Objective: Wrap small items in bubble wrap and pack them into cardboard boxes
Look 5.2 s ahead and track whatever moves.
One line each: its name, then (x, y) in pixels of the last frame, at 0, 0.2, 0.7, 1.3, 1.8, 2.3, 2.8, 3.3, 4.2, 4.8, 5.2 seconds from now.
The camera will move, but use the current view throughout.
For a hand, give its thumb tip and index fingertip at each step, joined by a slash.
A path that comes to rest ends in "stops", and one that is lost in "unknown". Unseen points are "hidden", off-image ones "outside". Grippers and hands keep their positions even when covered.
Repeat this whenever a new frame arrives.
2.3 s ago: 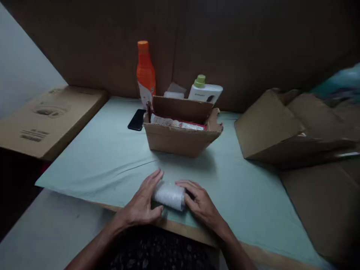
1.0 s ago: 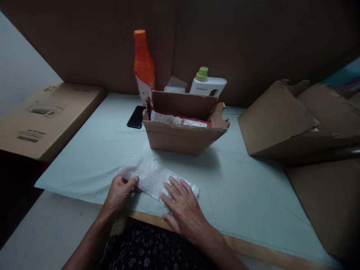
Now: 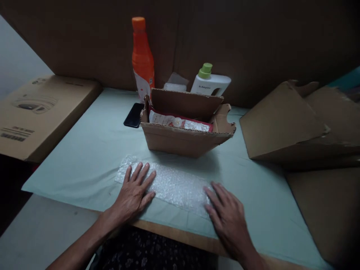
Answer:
bubble wrap strip: (168, 186) (170, 187) (173, 178) (175, 180) (171, 180) (171, 189) (172, 219) (166, 212) (165, 189) (166, 183) (168, 195)
open cardboard box with red and white packet: (183, 130) (183, 130) (183, 130) (182, 120) stops
left hand: (153, 193)/(156, 175) (135, 176)/(130, 160) (135, 176)/(133, 165) (161, 135)/(156, 122) (155, 186)/(159, 171) (132, 180)/(134, 178) (153, 165)/(162, 147) (150, 236)/(160, 226) (157, 200)/(160, 185) (157, 185)/(157, 170) (160, 201)/(154, 174)
right hand: (207, 205)/(204, 191) (224, 201)/(225, 188) (209, 182)/(210, 174) (192, 140)/(196, 131) (199, 183)/(195, 172) (204, 193)/(204, 194) (181, 253)/(189, 210) outside/(195, 231) (178, 214)/(172, 202) (174, 200)/(166, 187) (173, 202)/(171, 185)

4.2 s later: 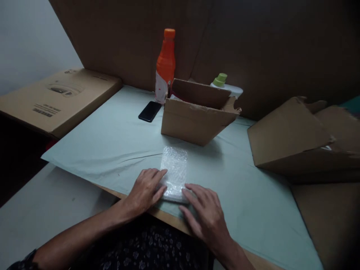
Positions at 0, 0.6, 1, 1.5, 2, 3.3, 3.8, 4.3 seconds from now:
bubble wrap strip: (173, 176) (174, 171) (175, 182) (218, 174) (211, 130) (201, 155) stops
open cardboard box with red and white packet: (197, 116) (197, 116) (197, 116) (200, 115) (192, 136) (201, 148) (181, 151) (170, 137)
left hand: (164, 185)/(169, 172) (166, 171)/(167, 158) (168, 185)/(163, 162) (179, 109)/(188, 100) (161, 145)/(170, 148) unknown
right hand: (183, 199)/(179, 187) (181, 187)/(174, 174) (181, 187)/(179, 172) (219, 174)/(214, 176) (218, 131)/(214, 127) (217, 165)/(216, 157) (196, 169)/(198, 163) (183, 153)/(185, 147)

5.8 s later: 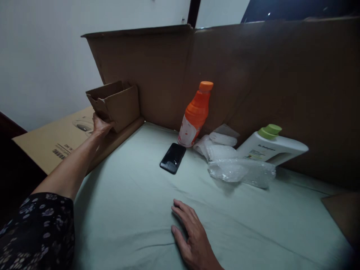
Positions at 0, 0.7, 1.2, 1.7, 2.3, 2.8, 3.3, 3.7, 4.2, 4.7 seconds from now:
open cardboard box with white carton: (344, 218) (344, 218) (344, 218) outside outside (218, 237) (217, 227) (198, 213) (212, 214) (219, 205)
wide bubble wrap sheet: (242, 171) (242, 171) (242, 171) (242, 171) (242, 171) (242, 171) (250, 175) outside outside outside
right hand: (176, 225)/(171, 208) (176, 224)/(170, 210) (164, 234)/(160, 219) outside unknown

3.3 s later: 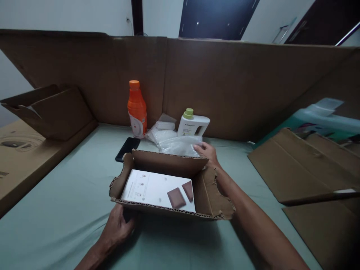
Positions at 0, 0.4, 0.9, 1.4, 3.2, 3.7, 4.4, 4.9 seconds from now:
open cardboard box with white carton: (166, 189) (153, 185) (156, 179) (157, 170) hidden hidden (111, 196) (111, 196)
wide bubble wrap sheet: (181, 145) (261, 220) (268, 228) (261, 209) (205, 255) stops
bubble wrap piece: (166, 122) (166, 122) (166, 122) (166, 122) (176, 124) (200, 130) (211, 161) (211, 161)
bubble wrap strip: (163, 136) (163, 136) (163, 136) (163, 136) (163, 136) (163, 136) (163, 136) (177, 140)
left hand: (136, 210)/(138, 195) (135, 212)/(131, 199) (137, 201)/(130, 188) (129, 218)/(124, 197) unknown
right hand: (198, 141)/(198, 143) (300, 256)/(302, 250) (188, 217)/(188, 191) (239, 217)/(235, 208) (177, 124)/(178, 123) (203, 131)/(207, 124) (183, 148)/(176, 145) (193, 123)/(188, 129)

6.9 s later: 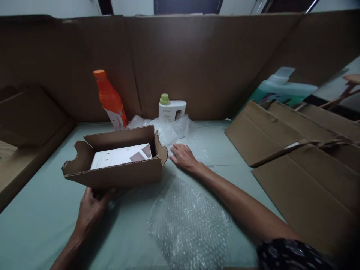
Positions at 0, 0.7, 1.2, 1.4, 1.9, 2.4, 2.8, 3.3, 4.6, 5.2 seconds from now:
open cardboard box with white carton: (118, 164) (145, 140) (143, 144) stops
wide bubble wrap sheet: (190, 224) (190, 224) (179, 229) (181, 227) (177, 225) (176, 224) (176, 227) (173, 227) (172, 209) (169, 209)
bubble wrap strip: (172, 139) (225, 198) (194, 229) (174, 236) (177, 248) (174, 246) (181, 249) (180, 240) (204, 213) (196, 202)
left hand: (113, 187)/(103, 182) (132, 167)/(118, 151) outside/(163, 231) (145, 264)/(153, 238) outside/(162, 256) outside/(156, 262) outside/(157, 239) (141, 234)/(142, 236) (134, 228)/(141, 209) (132, 216)/(139, 199)
right hand: (170, 153)/(171, 151) (265, 204)/(261, 196) (224, 257)/(203, 261) outside outside outside/(192, 267) (213, 253)/(210, 257) (209, 238)/(210, 248) (205, 203)/(210, 210) (208, 190)/(206, 184)

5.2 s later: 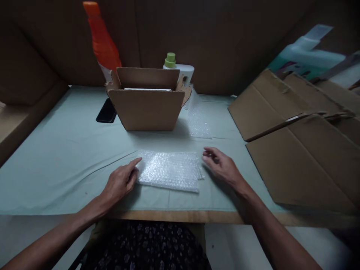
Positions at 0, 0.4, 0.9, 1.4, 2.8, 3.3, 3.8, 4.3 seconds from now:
wide bubble wrap sheet: (168, 170) (162, 171) (160, 179) (196, 153) (143, 175) (144, 166) (145, 169) (147, 156)
bubble wrap strip: (194, 165) (193, 155) (199, 156) (199, 149) hidden hidden hidden hidden
left hand: (135, 171)/(141, 159) (127, 175)/(133, 162) (130, 185)/(131, 164) (168, 157)/(168, 135) (124, 226)/(138, 196) (134, 185)/(137, 170) (134, 187)/(143, 171) (128, 168)/(124, 155)
right hand: (207, 155)/(206, 151) (219, 152)/(217, 153) (180, 184)/(179, 170) (219, 159)/(223, 146) (153, 209)/(143, 205) (156, 198)/(148, 191) (152, 180)/(145, 176) (151, 164)/(147, 156)

